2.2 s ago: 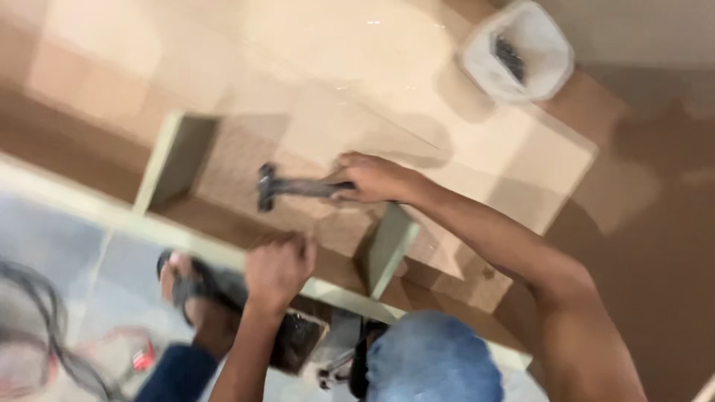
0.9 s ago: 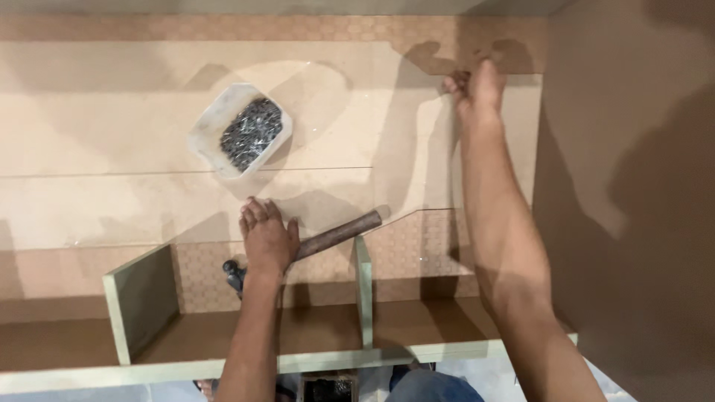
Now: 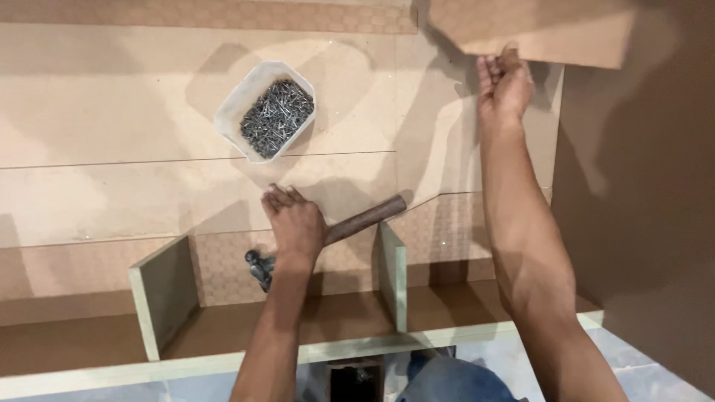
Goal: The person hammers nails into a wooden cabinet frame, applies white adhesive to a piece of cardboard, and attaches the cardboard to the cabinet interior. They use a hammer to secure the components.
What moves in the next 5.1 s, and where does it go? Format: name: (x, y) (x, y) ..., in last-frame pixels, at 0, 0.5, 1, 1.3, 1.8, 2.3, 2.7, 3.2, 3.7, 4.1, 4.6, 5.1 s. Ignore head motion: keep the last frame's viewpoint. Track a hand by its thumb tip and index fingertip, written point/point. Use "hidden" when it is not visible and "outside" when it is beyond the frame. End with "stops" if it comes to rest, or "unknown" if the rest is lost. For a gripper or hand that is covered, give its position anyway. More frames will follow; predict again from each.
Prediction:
brown cardboard piece with a cut corner: (531, 28) (494, 122) outside outside (395, 366) (400, 365) (400, 365) (400, 365) (400, 365) (405, 338) outside (495, 146)
small flat wooden offcut: hidden outside outside outside outside outside (489, 399) outside outside hidden hidden hidden
left hand: (315, 217)/(288, 190) (308, 219)/(296, 197) (296, 211)/(298, 191) (278, 217)/(296, 176) (295, 268)/(305, 239) outside (451, 396)/(462, 363) (448, 388)/(464, 359) (407, 392)/(428, 376) (383, 356)/(409, 312) (464, 400)/(432, 401) (373, 148)/(366, 113)
right hand: (512, 52)/(509, 53) (510, 124)/(509, 151) outside (447, 398)/(437, 381) (411, 365)/(411, 349) outside outside/(523, 393) outside outside outside outside (494, 192)/(521, 144)

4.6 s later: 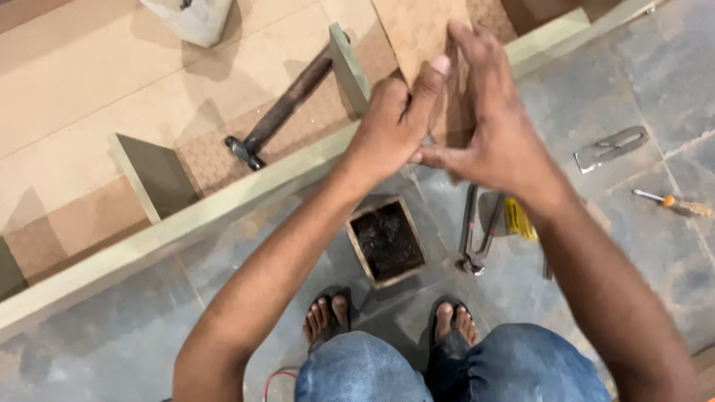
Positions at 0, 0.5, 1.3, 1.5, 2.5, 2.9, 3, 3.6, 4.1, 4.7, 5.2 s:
brown cardboard piece with a cut corner: (425, 45) outside outside outside outside outside outside hidden hidden hidden hidden
left hand: (432, 75)/(420, 127) (301, 13)/outside (300, 17)/outside (300, 15)/outside (302, 14)/outside (302, 18)/outside (302, 18)/outside (299, 15)/outside stops
right hand: (423, 149)/(465, 37) outside outside outside outside outside outside (375, 12)/outside (368, 31)/(363, 21) (376, 60)/(377, 62) (378, 64)/(370, 65)

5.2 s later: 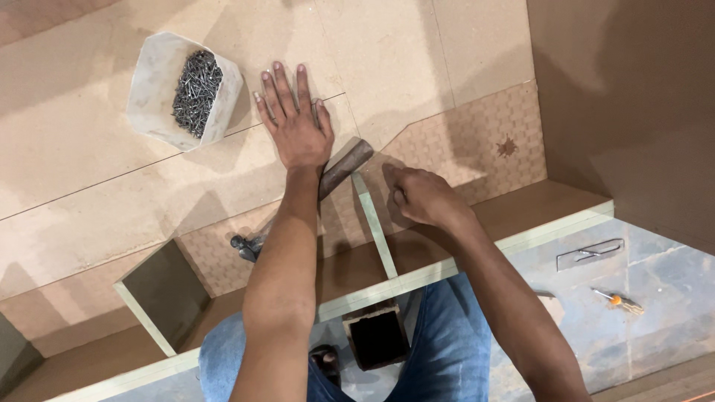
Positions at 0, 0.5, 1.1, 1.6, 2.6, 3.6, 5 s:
right hand: (402, 193)/(392, 179) (398, 190)/(390, 176) (400, 186)/(384, 165) (399, 184)/(388, 172) (399, 180)/(387, 165) (398, 149)/(392, 103) outside

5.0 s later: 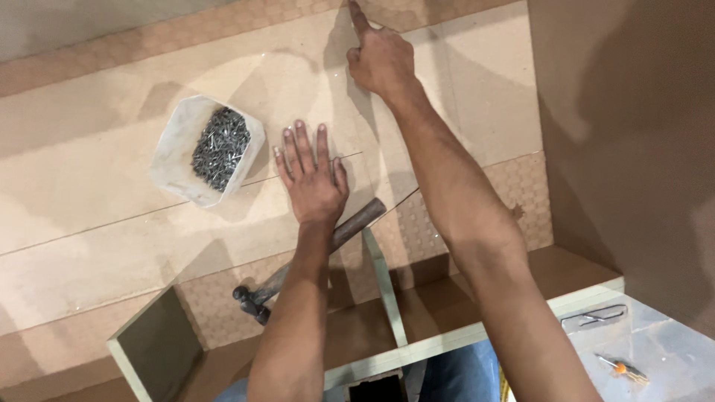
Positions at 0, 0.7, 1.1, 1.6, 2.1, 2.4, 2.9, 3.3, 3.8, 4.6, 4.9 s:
right hand: (355, 57)/(357, 1) (420, 132)/(459, 106) (410, 234)/(416, 207) (451, 185)/(460, 161) (472, 153)/(471, 118) (431, 220)/(415, 204) (417, 238)/(401, 212) (426, 235)/(414, 214) (488, 152)/(471, 118) (427, 232)/(403, 211) (426, 231)/(403, 210)

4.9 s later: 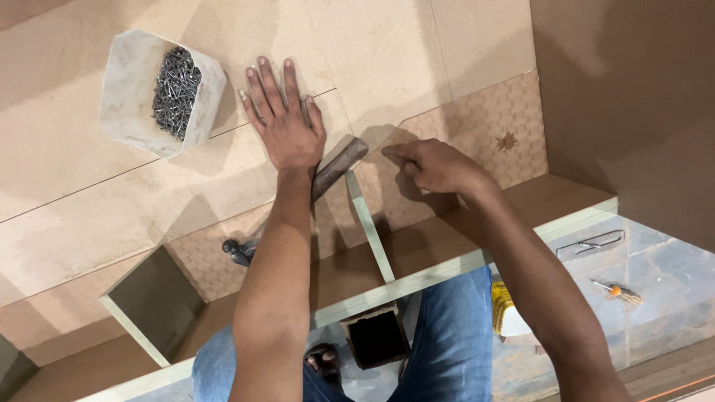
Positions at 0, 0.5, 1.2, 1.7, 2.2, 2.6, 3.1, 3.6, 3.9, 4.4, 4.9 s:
right hand: (412, 169)/(387, 149) (411, 169)/(384, 150) (450, 59)/(428, 20) (448, 59)/(423, 17) (413, 165)/(386, 144) (431, 137)/(402, 110) (452, 91)/(444, 39) (404, 176)/(395, 151) (414, 168)/(406, 147) (401, 178)/(384, 146) (398, 174)/(380, 144)

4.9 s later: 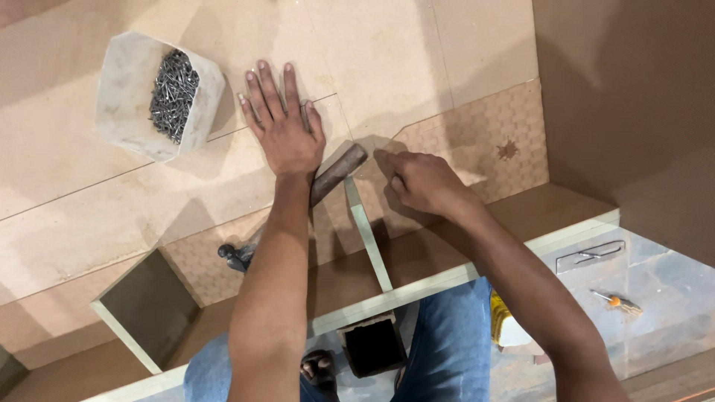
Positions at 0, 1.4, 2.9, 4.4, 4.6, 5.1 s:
right hand: (397, 182)/(380, 151) (400, 178)/(381, 153) (403, 183)/(385, 165) (436, 145)/(427, 112) (417, 158)/(432, 100) (400, 170)/(429, 100)

